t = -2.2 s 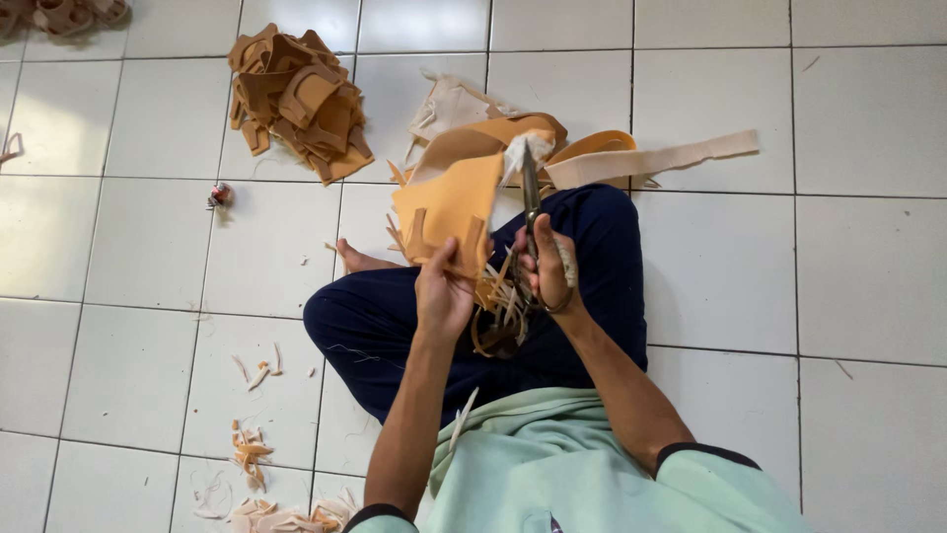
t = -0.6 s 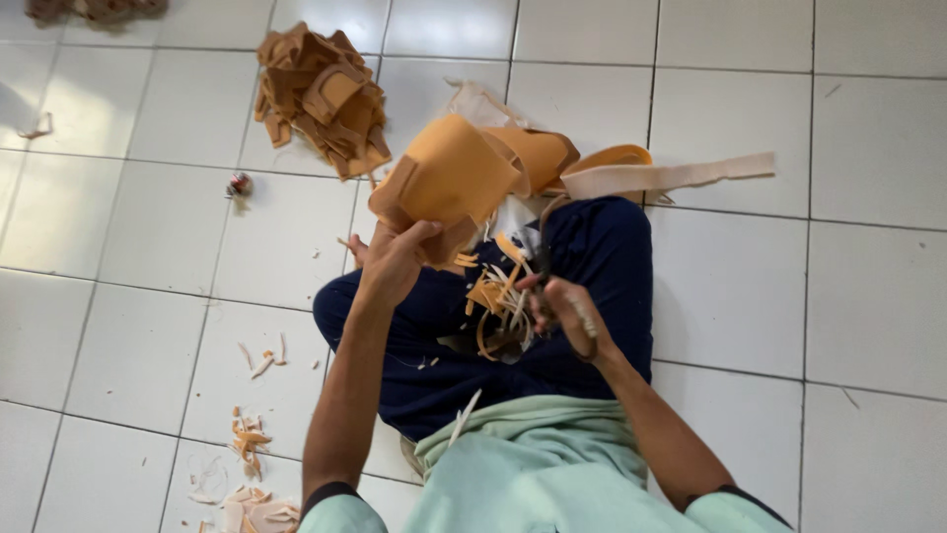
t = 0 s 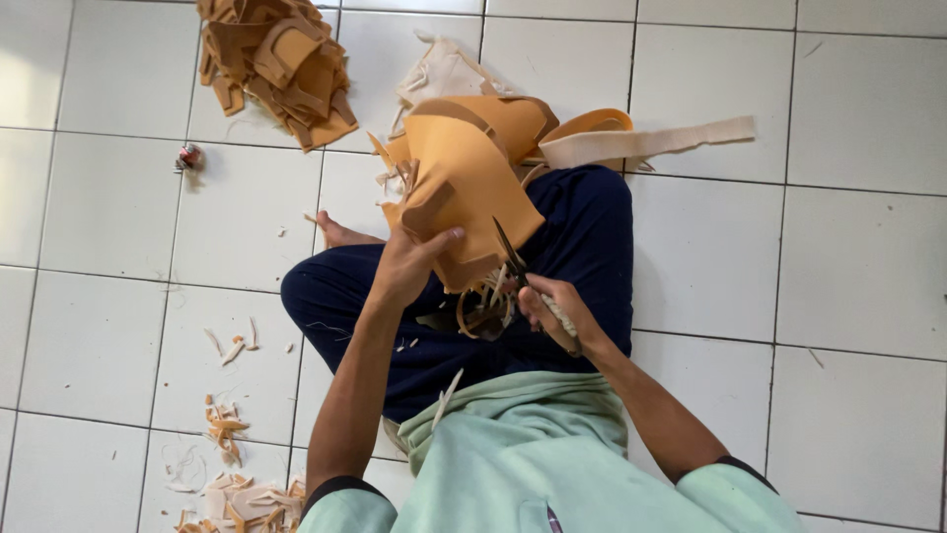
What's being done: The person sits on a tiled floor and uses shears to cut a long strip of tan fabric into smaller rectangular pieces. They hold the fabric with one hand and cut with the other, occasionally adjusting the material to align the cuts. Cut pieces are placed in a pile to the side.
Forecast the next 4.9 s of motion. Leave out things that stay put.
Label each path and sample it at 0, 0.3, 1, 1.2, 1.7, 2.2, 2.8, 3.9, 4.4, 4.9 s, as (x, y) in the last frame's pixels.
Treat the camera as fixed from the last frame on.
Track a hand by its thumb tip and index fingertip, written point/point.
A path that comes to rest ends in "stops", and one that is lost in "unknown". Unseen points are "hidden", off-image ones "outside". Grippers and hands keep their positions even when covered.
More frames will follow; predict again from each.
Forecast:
large metal shears: (522, 275) (530, 287) (525, 285) (528, 272) (539, 271) (533, 278) (541, 264) (572, 267) (572, 275) (556, 264)
tan fabric strip with brown patches: (465, 175) (468, 189) (475, 189) (485, 186) (491, 179) (476, 184) (497, 213) (534, 230) (534, 235) (517, 247)
left hand: (461, 232)/(455, 198) (442, 226)/(462, 219) (458, 230)/(458, 211) (487, 252)/(485, 229) (476, 236)/(480, 222) (458, 220)/(458, 202) (477, 228)/(477, 214) (517, 222)/(514, 198) (495, 193)/(504, 180) (520, 251)/(521, 226)
right hand: (525, 290)/(511, 300) (527, 298)/(529, 322) (527, 295)/(530, 318) (528, 285)/(517, 294) (536, 282)/(538, 297) (536, 294)/(524, 296) (538, 286)/(542, 302) (570, 286)/(559, 269) (575, 301)/(568, 311) (553, 279)/(543, 283)

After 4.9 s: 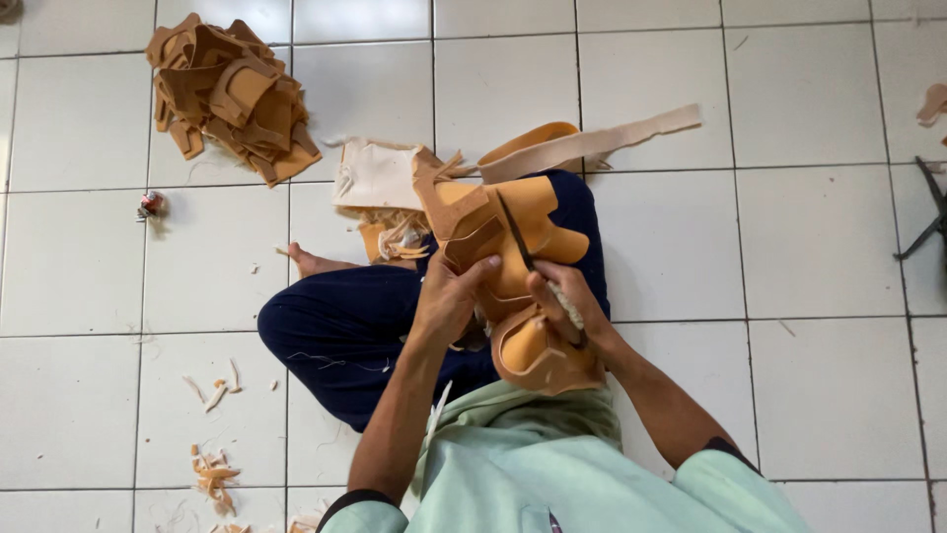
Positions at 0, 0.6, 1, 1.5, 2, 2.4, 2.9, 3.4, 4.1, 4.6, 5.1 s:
large metal shears: (530, 266) (542, 280) (535, 284) (538, 285) (533, 271) (531, 277) (527, 268) (516, 263) (517, 275) (510, 259) (514, 283)
tan fabric strip with brown patches: (491, 255) (503, 261) (494, 251) (502, 275) (495, 261) (488, 256) (483, 264) (481, 262) (474, 271) (472, 256) (458, 248)
left hand: (494, 258)/(492, 234) (468, 221)/(476, 215) (477, 233)/(482, 226) (449, 218)/(471, 217) (476, 250)/(474, 231) (446, 222)/(443, 204) (450, 230)/(454, 223) (464, 243)/(463, 223) (468, 262)/(462, 237) (465, 252)/(461, 234) (436, 236)/(431, 213)
right hand: (528, 281)/(520, 287) (537, 304)/(550, 319) (536, 305)/(531, 304) (533, 301)/(541, 321) (525, 285)/(535, 302) (535, 296)/(537, 312) (522, 282)/(530, 300) (514, 287)/(525, 296) (511, 288)/(514, 301) (509, 284)/(521, 297) (513, 297)/(510, 302)

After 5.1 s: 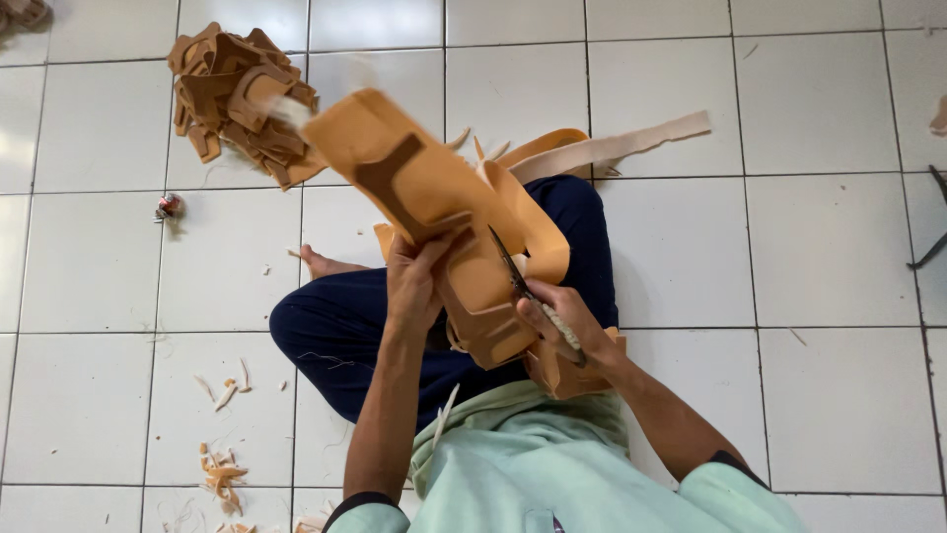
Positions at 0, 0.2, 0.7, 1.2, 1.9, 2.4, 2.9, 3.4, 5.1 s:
large metal shears: (521, 287) (518, 269) (523, 279) (517, 267) (530, 291) (522, 298) (541, 266) (881, 48) outside
tan fabric strip with brown patches: (466, 252) (473, 254) (474, 261) (478, 273) (442, 290) (445, 306) (474, 325) (630, 184) (669, 161)
long narrow tan and cream fabric offcut: hidden hidden hidden hidden (534, 234) (534, 234) (476, 204) (556, 128) (643, 66)
left hand: (444, 240)/(439, 217) (461, 254)/(451, 230) (449, 240)/(443, 222) (455, 245)/(444, 217) (448, 243)/(445, 243) (476, 273)/(464, 266) (503, 285)/(489, 267) (379, 409)/(410, 383) (525, 267)/(508, 265)
right hand: (520, 301)/(517, 306) (513, 287)/(513, 297) (518, 300)/(519, 304) (515, 284)/(515, 300) (532, 313)/(520, 293) (519, 321)/(528, 320) (524, 292)/(524, 263) outside outside

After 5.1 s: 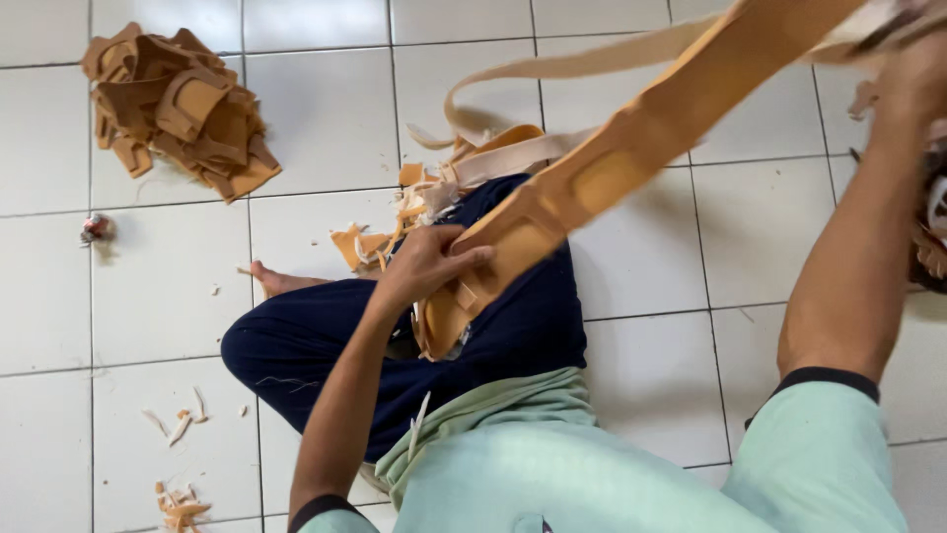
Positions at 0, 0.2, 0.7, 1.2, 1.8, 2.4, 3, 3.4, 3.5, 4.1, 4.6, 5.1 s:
large metal shears: (895, 30) (767, 197) (587, 290) (513, 334) (495, 319) (519, 351) (516, 387) (519, 385) (520, 385) (524, 387) (533, 354) (548, 309)
tan fabric strip with brown patches: (621, 155) (560, 204) (534, 216) (545, 206) (544, 212) (542, 224) stops
long narrow tan and cream fabric offcut: (592, 62) (652, 69) (633, 107) stops
left hand: (490, 268)/(474, 267) (476, 303)/(455, 293) (373, 282)/(374, 270) (414, 247)/(407, 237) (441, 280)/(443, 272) (430, 305)/(433, 301) (437, 326)/(448, 319) (438, 333)/(452, 328) (438, 336)/(452, 330) (436, 339)/(452, 336) (418, 306)/(426, 310) (431, 284)/(445, 279)
right hand: (889, 6)/(900, 14) (753, 177)/(785, 169) (567, 294)/(570, 303) (497, 348)/(501, 353) (495, 330)/(490, 342) (539, 381)/(504, 375) (547, 411)/(506, 409) (561, 400)/(513, 412) (563, 399)/(515, 413) (551, 403)/(529, 416) (566, 370)/(528, 388) (555, 319)/(534, 337)

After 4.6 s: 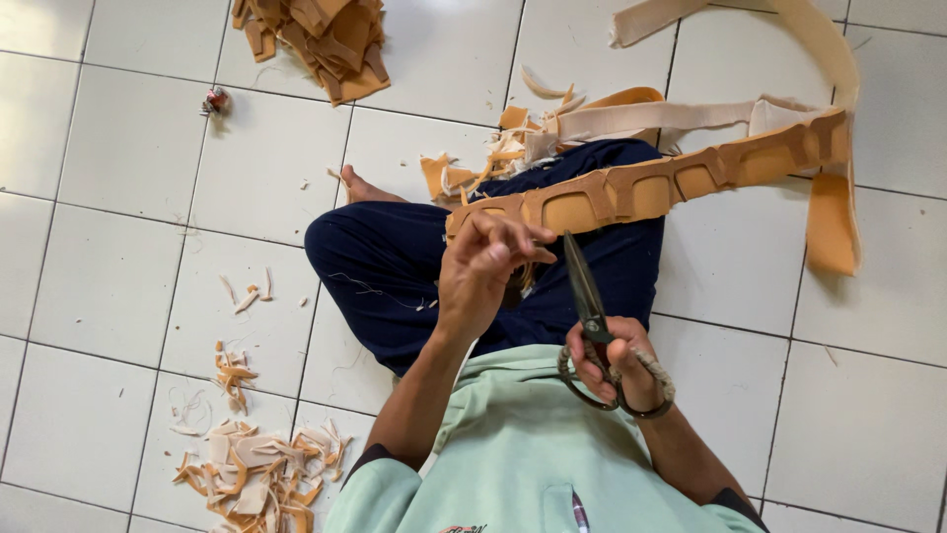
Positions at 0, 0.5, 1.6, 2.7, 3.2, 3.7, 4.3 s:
large metal shears: (593, 324) (618, 288) (558, 303) (580, 318) (575, 321) (576, 321) (589, 295)
left hand: (498, 240)/(502, 248) (500, 237)/(514, 237) (458, 212)/(427, 190) (515, 235)/(525, 226) (518, 226)/(522, 224) (515, 230)/(520, 226) (513, 221)/(518, 214)
right hand: (627, 348)/(577, 359) (624, 298)/(593, 313) (555, 312)/(542, 323) (643, 317)/(562, 351) (637, 307)/(564, 365) (634, 313)/(567, 359) (643, 302)/(574, 330)

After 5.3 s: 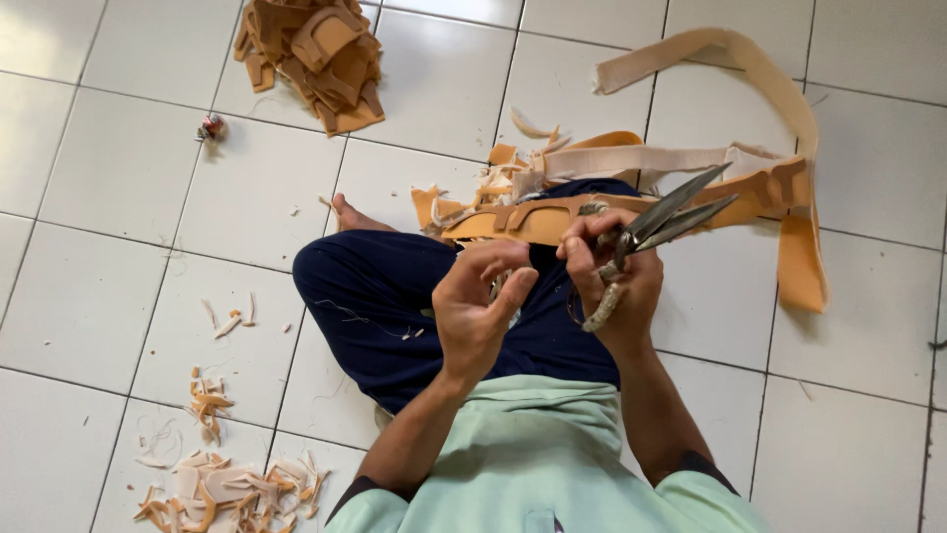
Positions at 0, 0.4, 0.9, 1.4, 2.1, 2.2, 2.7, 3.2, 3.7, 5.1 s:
large metal shears: (627, 241) (587, 289) (556, 329) (552, 347) (558, 339) (559, 340) (568, 336) (615, 300) (572, 322) (522, 308)
left hand: (521, 269)/(517, 261) (470, 235)/(481, 237) (481, 269)/(472, 261) (486, 263)/(479, 251) (487, 266)/(498, 256) (488, 264)/(499, 260) (492, 260)/(498, 257) (461, 206)/(460, 207) (493, 215)/(499, 233) (492, 248)/(484, 239)
right hand: (573, 244)/(593, 230) (549, 303)/(562, 293) (531, 356)/(524, 331) (550, 377)/(521, 352) (576, 369)/(531, 359) (579, 366)/(533, 360) (569, 368)/(555, 350) (615, 324)/(580, 320) (552, 337)/(551, 325) (521, 322)/(510, 339)

